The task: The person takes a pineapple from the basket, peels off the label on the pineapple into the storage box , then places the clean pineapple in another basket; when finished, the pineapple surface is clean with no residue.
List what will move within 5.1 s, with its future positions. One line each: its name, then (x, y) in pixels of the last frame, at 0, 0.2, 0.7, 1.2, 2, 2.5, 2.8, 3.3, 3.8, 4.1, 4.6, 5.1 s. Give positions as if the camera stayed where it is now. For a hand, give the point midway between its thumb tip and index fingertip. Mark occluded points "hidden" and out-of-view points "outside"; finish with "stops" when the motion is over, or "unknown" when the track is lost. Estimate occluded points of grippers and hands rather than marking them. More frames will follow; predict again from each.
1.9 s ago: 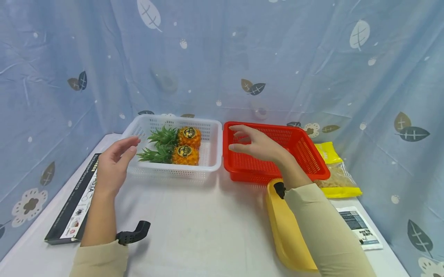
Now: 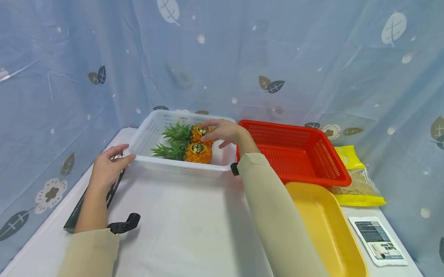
pineapple: (191, 152) (191, 152) (191, 152) (191, 152) (191, 152) (192, 153) (193, 152) (192, 152) (185, 142) (186, 139) (190, 137) (197, 141)
round black and gold label: (198, 148) (198, 148) (198, 148) (198, 148) (198, 148) (198, 148) (198, 148) (198, 146) (197, 133) (199, 131) (202, 129) (210, 132)
right hand: (200, 134) (200, 138) (201, 140) (199, 141) (197, 150) (198, 151) (200, 151) (200, 149) (199, 136) (201, 132) (207, 132) (214, 136)

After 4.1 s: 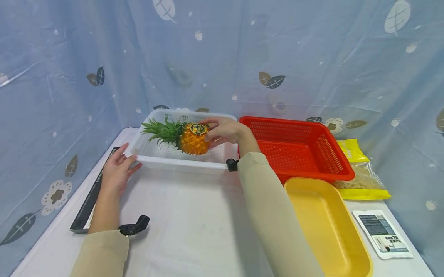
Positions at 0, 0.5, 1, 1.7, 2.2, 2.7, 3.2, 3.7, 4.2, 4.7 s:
pineapple: (187, 138) (191, 136) (198, 140) (208, 156) (219, 173) (226, 192) (227, 197) (222, 204) (226, 203) (226, 203)
round black and gold label: (199, 129) (203, 128) (210, 130) (221, 148) (233, 165) (240, 183) (239, 188) (233, 195) (238, 194) (238, 194)
right hand: (202, 131) (207, 131) (214, 134) (228, 151) (239, 169) (247, 186) (245, 192) (238, 197) (243, 198) (244, 199)

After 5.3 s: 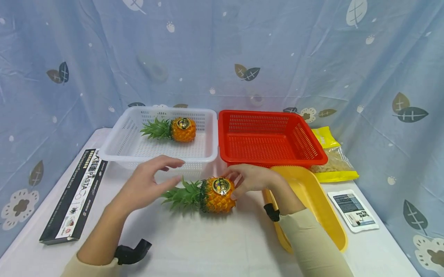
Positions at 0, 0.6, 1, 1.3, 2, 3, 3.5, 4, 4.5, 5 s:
round black and gold label: (221, 185) (221, 185) (219, 185) (218, 186) (220, 186) (222, 182) (228, 178) (245, 176) (266, 180) (280, 180)
left hand: (182, 170) (212, 189) stops
right hand: (228, 190) (226, 190) (222, 183) (222, 184) (224, 179) (227, 175) (232, 172) (251, 170) (271, 174) (285, 175)

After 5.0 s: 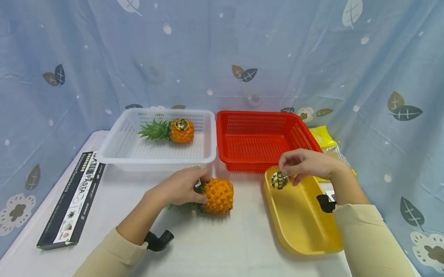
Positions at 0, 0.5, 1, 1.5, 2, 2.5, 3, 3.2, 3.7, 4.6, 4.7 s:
round black and gold label: (279, 180) (281, 185) (276, 190) (276, 194) stops
right hand: (284, 175) (286, 181) (280, 187) (279, 190) (280, 189) (278, 190) (275, 190) (269, 187) (249, 183) (222, 193) (220, 194)

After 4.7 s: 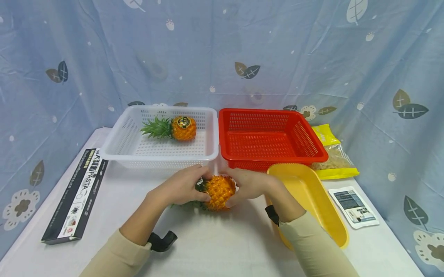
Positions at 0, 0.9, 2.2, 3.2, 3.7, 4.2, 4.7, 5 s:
pineapple: (213, 192) (213, 192) (213, 192) (236, 173) (247, 150) (256, 131) (263, 126) (263, 129)
left hand: (211, 192) (211, 192) (212, 190) (167, 158) (142, 155) (118, 151) (104, 148) (101, 148)
right hand: (223, 191) (221, 195) (222, 190) (251, 168) (262, 146) (271, 127) (276, 122) (275, 125)

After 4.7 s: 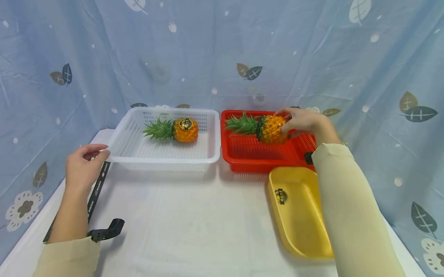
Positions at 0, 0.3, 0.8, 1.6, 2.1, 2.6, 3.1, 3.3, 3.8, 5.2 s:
right hand: (278, 124) (278, 127) (277, 131) (280, 134) (282, 131) (283, 130) (283, 123) (280, 118) (254, 112) (211, 126)

